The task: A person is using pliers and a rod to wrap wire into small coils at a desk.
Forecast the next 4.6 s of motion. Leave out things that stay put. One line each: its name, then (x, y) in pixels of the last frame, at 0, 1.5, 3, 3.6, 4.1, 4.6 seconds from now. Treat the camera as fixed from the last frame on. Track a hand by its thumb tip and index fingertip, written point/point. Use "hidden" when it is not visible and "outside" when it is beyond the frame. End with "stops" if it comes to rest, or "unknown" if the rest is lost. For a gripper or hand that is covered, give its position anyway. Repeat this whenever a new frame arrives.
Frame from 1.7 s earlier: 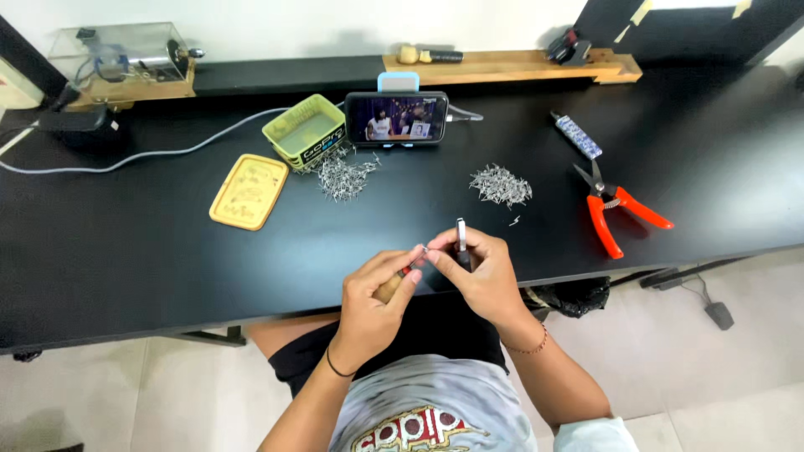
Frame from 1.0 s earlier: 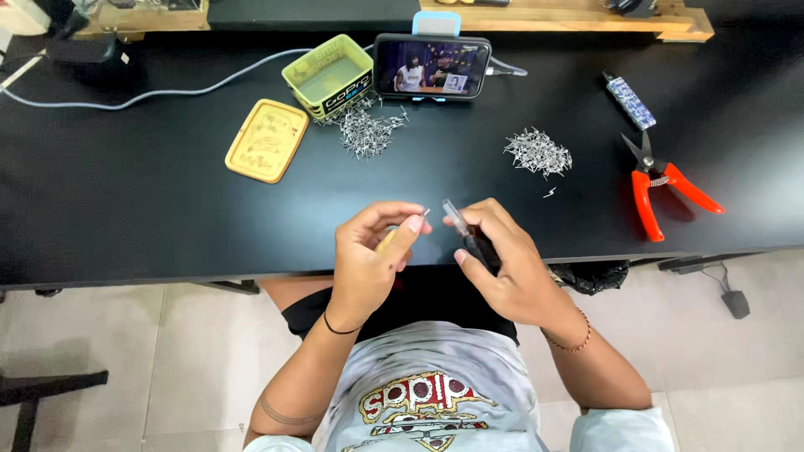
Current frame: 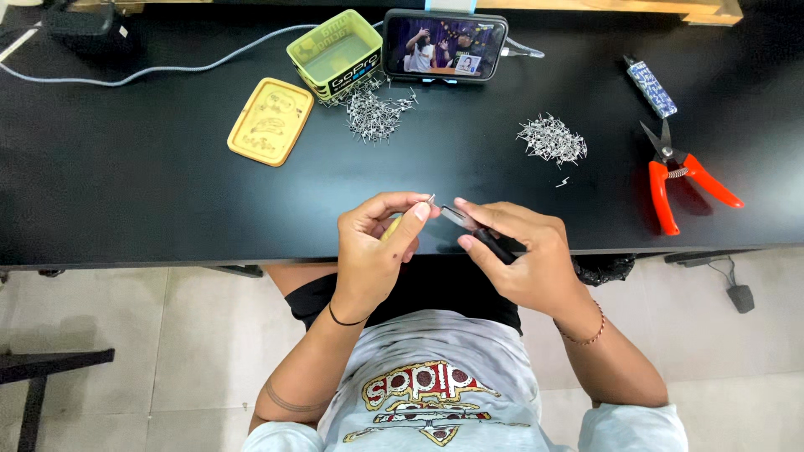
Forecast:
wooden-handled rod with red collar: (393, 226) (388, 221) (394, 220) (396, 224) (404, 241) (399, 228)
left hand: (427, 207)/(427, 199) (420, 207)/(423, 187) (430, 212)/(421, 183) (432, 216)/(422, 193) (414, 209)/(429, 209) (437, 218)/(426, 196)

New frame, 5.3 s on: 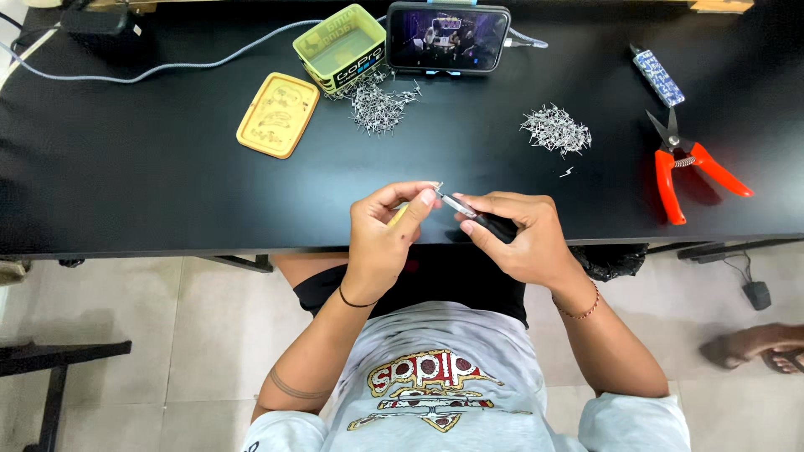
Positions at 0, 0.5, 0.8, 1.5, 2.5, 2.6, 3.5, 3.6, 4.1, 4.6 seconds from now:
black-handled flat-nose pliers: (484, 218) (499, 220) (577, 183) (607, 177) (542, 219) (537, 221) (473, 224) (472, 224) (470, 222) (477, 225)
wooden-handled rod with red collar: (400, 215) (394, 204) (376, 177) (528, 425) (447, 247) (438, 242) (387, 222) (388, 222) (391, 215) (383, 212)
small silver wire piece: (567, 171) (567, 171) (569, 170) (575, 169) (483, 228) (477, 221) (424, 197) (425, 197) (425, 192) (418, 187)
left hand: (434, 193)/(436, 186) (426, 185)/(427, 177) (390, 165)/(347, 107) outside (477, 247)/(485, 220) (473, 240)/(480, 214) (420, 205)/(423, 197) (420, 204)/(423, 197) (420, 195)/(416, 202) (409, 189)/(417, 181)
right hand: (462, 222)/(453, 202) (482, 222)/(474, 203) (565, 187)/(561, 186) (580, 168)/(580, 169) (475, 234)/(496, 229) (470, 227)/(486, 220) (452, 226)/(448, 202) (452, 226)/(448, 201) (454, 227)/(446, 202) (457, 226)/(453, 202)

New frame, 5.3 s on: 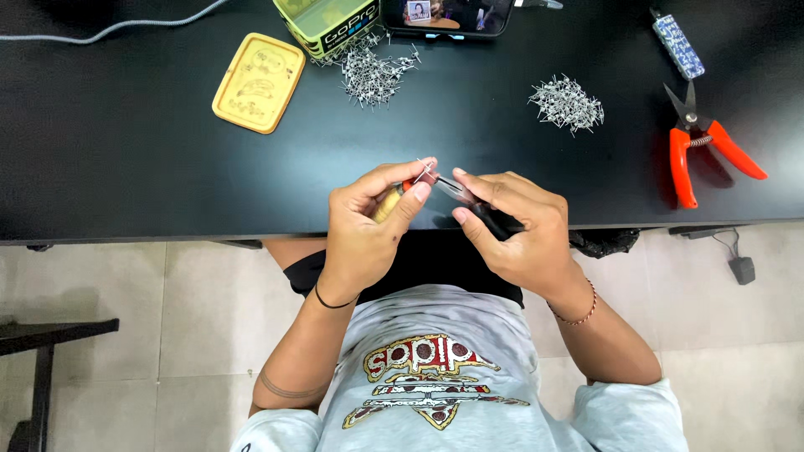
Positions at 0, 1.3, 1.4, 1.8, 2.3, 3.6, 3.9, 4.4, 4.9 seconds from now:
black-handled flat-nose pliers: (479, 206) (492, 207) (493, 204) (490, 209) (491, 207) (502, 208) (499, 209) (488, 220) (522, 295)
wooden-handled rod with red collar: (391, 201) (402, 194) (415, 192) (409, 217) (404, 201) (402, 204) (401, 204) (399, 213) (407, 278)
small silver wire piece: (427, 169) (439, 167) (443, 166) (440, 178) (444, 174) (443, 181) (445, 184) (438, 190) (434, 292)
left hand: (430, 186)/(430, 164) (436, 186)/(420, 147) (441, 178)/(441, 161) (425, 183)/(439, 177) (436, 188)/(440, 172) (436, 190)/(437, 177) (435, 188)/(442, 178) (430, 191)/(423, 199) (432, 285)/(442, 278)
right hand: (457, 207)/(457, 182) (472, 207)/(467, 185) (473, 207)/(468, 188) (469, 212)/(464, 190) (470, 210)/(465, 189) (479, 208)/(478, 184) (477, 211)/(475, 188) (468, 224)/(467, 198) (496, 290)/(501, 260)

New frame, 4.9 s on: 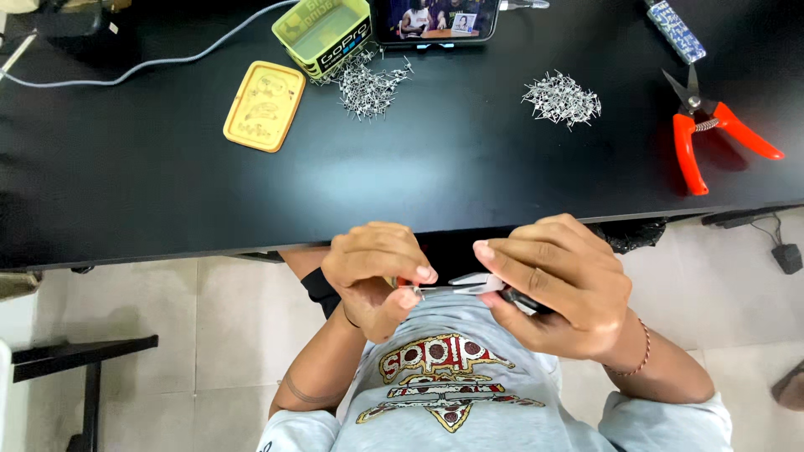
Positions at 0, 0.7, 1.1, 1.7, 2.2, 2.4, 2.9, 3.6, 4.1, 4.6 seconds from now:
black-handled flat-nose pliers: (505, 290) (589, 149) (598, 141) (564, 158) (523, 191) (519, 190) (481, 200) (474, 218) (473, 213) (482, 217)
wooden-handled rod with red collar: (392, 279) (376, 168) (377, 175) (408, 200) (432, 227) (427, 225) (390, 217) (386, 220) (391, 209) (384, 210)
small silver wire piece: hidden hidden (544, 157) (507, 176) (472, 193) (470, 190) (435, 189) (428, 191) (429, 184) (421, 181)
left hand: (415, 284)/(427, 277) (393, 152)/(352, 100) (398, 159)/(377, 124) (440, 193)/(434, 167) (463, 216)/(467, 192) (456, 216)/(460, 192) (423, 195)/(428, 183) (418, 198)/(423, 187) (420, 189)/(417, 195) (406, 184)/(419, 172)
right hand: (481, 286)/(482, 257) (574, 155)/(584, 145) (587, 149)/(578, 138) (551, 158)/(554, 158) (477, 200)/(482, 190) (471, 194)/(476, 187) (470, 221)/(468, 185) (451, 218)/(447, 199) (458, 218)/(450, 200) (459, 221)/(455, 196)

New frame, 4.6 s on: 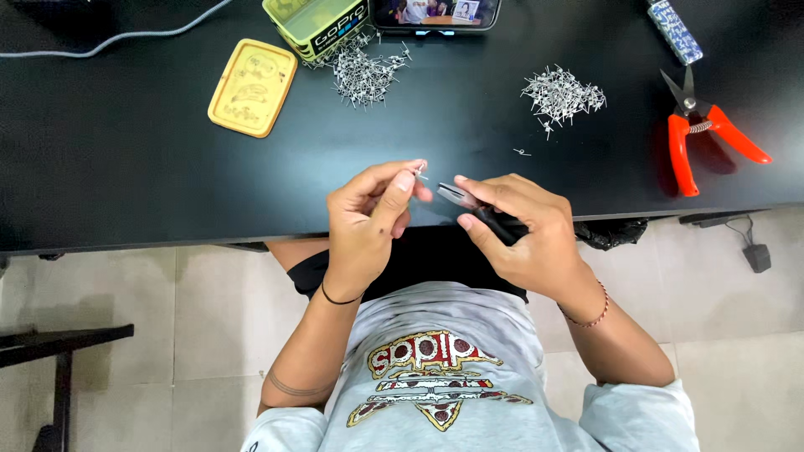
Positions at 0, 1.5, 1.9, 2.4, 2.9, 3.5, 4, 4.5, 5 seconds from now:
black-handled flat-nose pliers: (484, 211) (488, 203) (491, 203) (491, 204) (490, 211) (499, 210) (518, 226) (515, 213) (537, 156)
wooden-handled rod with red collar: (383, 201) (401, 187) (411, 197) (412, 199) (416, 221) (407, 207) (405, 251) (367, 165) (400, 188)
small silver wire piece: (421, 172) (433, 163) (442, 167) (444, 172) (442, 184) (448, 180) (429, 264) hidden hidden
small silver wire piece: (521, 152) (521, 152) (521, 152) (521, 152) (521, 152) (521, 152) (521, 152) (521, 152) (503, 167)
left hand: (407, 175)/(421, 163) (428, 176)/(427, 157) (437, 174)/(441, 158) (450, 189)/(438, 162) (425, 190)/(444, 185) (443, 187)/(448, 174) (434, 273)/(424, 219) (384, 146)/(342, 84) (429, 178)/(421, 142)
right hand: (460, 215)/(458, 188) (469, 207)/(464, 189) (475, 206)/(469, 193) (475, 206)/(469, 191) (474, 215)/(467, 199) (481, 214)/(474, 189) (495, 229)/(491, 202) (501, 215)/(493, 201) (524, 160)/(529, 156)

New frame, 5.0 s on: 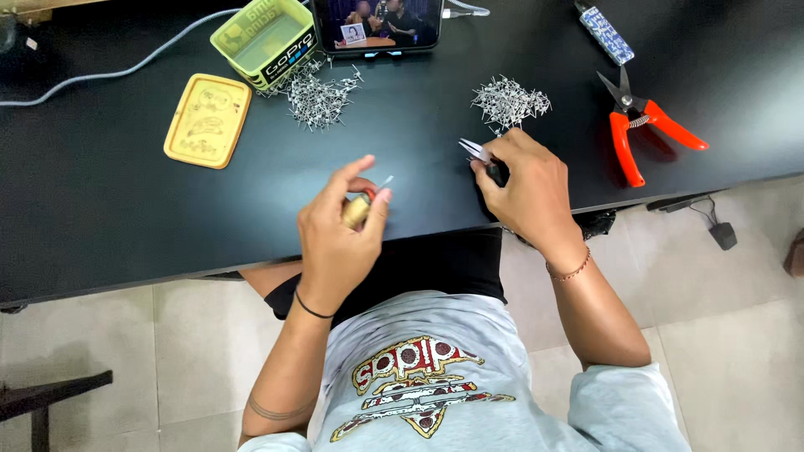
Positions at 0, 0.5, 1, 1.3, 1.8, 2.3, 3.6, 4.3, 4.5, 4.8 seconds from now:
black-handled flat-nose pliers: (490, 163) (486, 191) (456, 200) (442, 215) (441, 215) (446, 222) (445, 215) (452, 218) stops
wooden-handled rod with red collar: (359, 207) (394, 230) (363, 222) (350, 221) (352, 223) (353, 222) (364, 210) (375, 233) (379, 216) (370, 216)
small silver wire piece: (458, 177) (439, 195) (403, 190) (388, 188) (396, 190) (395, 193) (395, 177) (401, 190) stops
left hand: (387, 194)/(374, 161) (438, 223)/(436, 197) (394, 198)/(395, 185) (380, 195)/(382, 184) (384, 196)/(396, 200) (386, 196)/(386, 199) (389, 190)/(385, 176) (383, 200)/(400, 191) (408, 199)/(400, 180) (400, 201)/(399, 183)
right hand: (479, 168)/(482, 164) (439, 200)/(448, 192) (438, 217)/(441, 186) (422, 220)/(416, 193) (422, 221)/(417, 196) (428, 229)/(422, 202) (427, 222)/(424, 199) (435, 221)/(429, 202) stops

